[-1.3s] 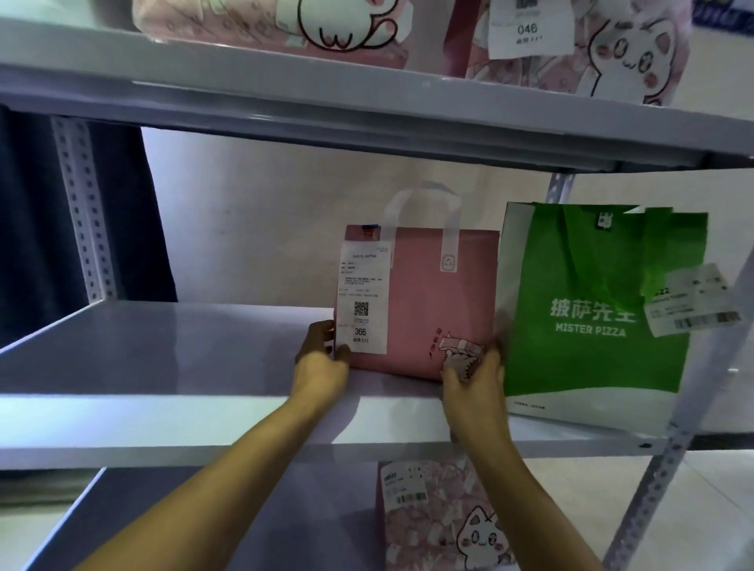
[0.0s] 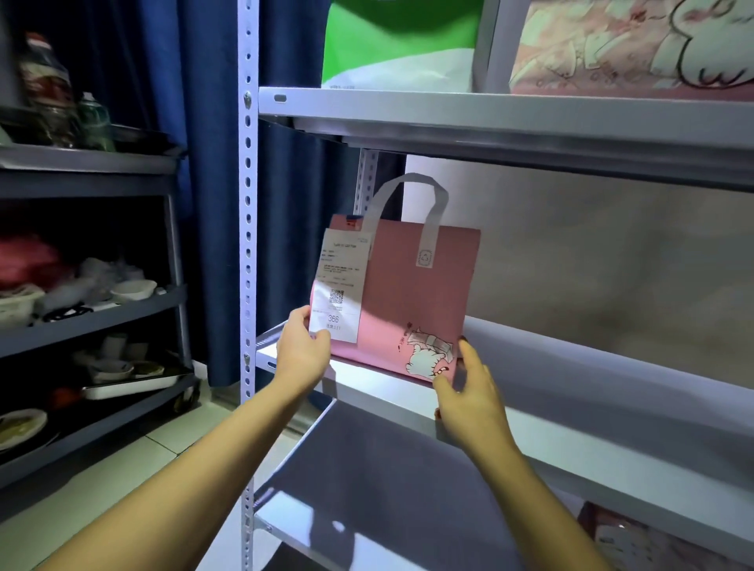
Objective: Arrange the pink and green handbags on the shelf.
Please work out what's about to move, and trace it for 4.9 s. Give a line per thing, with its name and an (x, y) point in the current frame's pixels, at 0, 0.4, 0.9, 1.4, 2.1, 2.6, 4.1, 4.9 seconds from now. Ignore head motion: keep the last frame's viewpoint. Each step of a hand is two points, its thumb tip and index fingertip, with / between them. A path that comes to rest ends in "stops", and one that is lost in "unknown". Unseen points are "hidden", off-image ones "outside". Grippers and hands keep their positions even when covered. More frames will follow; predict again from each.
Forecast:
plain pink handbag with white handles: (398, 299) (390, 294) (377, 280) stops
pink patterned handbag with white cat: (660, 547) (660, 547) (660, 547) (660, 547) outside outside outside (641, 362)
left hand: (320, 332)/(318, 309) (323, 330)/(303, 301) (510, 401)/(523, 369) outside/(696, 555) outside/(602, 549) outside (588, 441)/(637, 420) (531, 403)/(528, 385)
right hand: (440, 370)/(456, 333) (440, 366)/(459, 331) (626, 439)/(638, 395) outside outside outside outside (736, 443)/(737, 428)

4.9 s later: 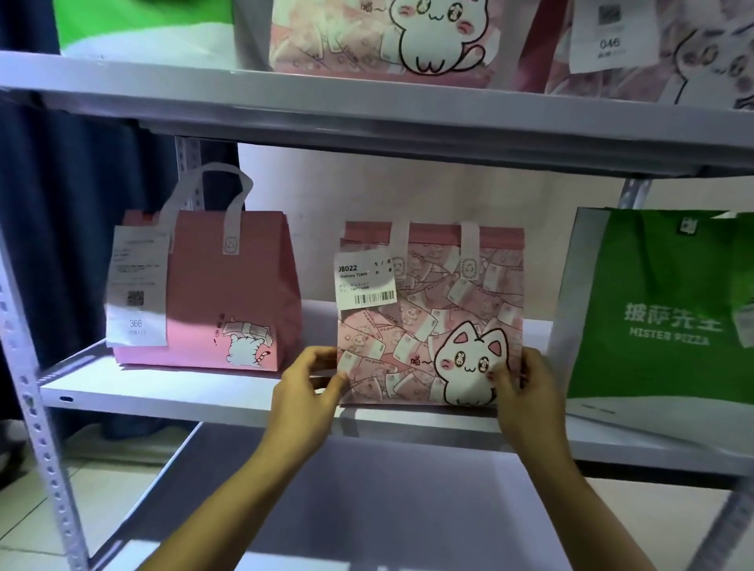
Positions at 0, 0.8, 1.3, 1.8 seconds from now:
pink patterned handbag with white cat: (430, 313) (406, 294) stops
green Mister Pizza handbag: (666, 324) (666, 324) (666, 324) (618, 307)
left hand: (347, 370)/(344, 354) (416, 353)/(413, 307) (572, 400)/(556, 352) (581, 412)/(560, 361)
right hand: (496, 362)/(496, 351) (586, 387)/(593, 367) (722, 437)/outside (683, 401)/(711, 389)

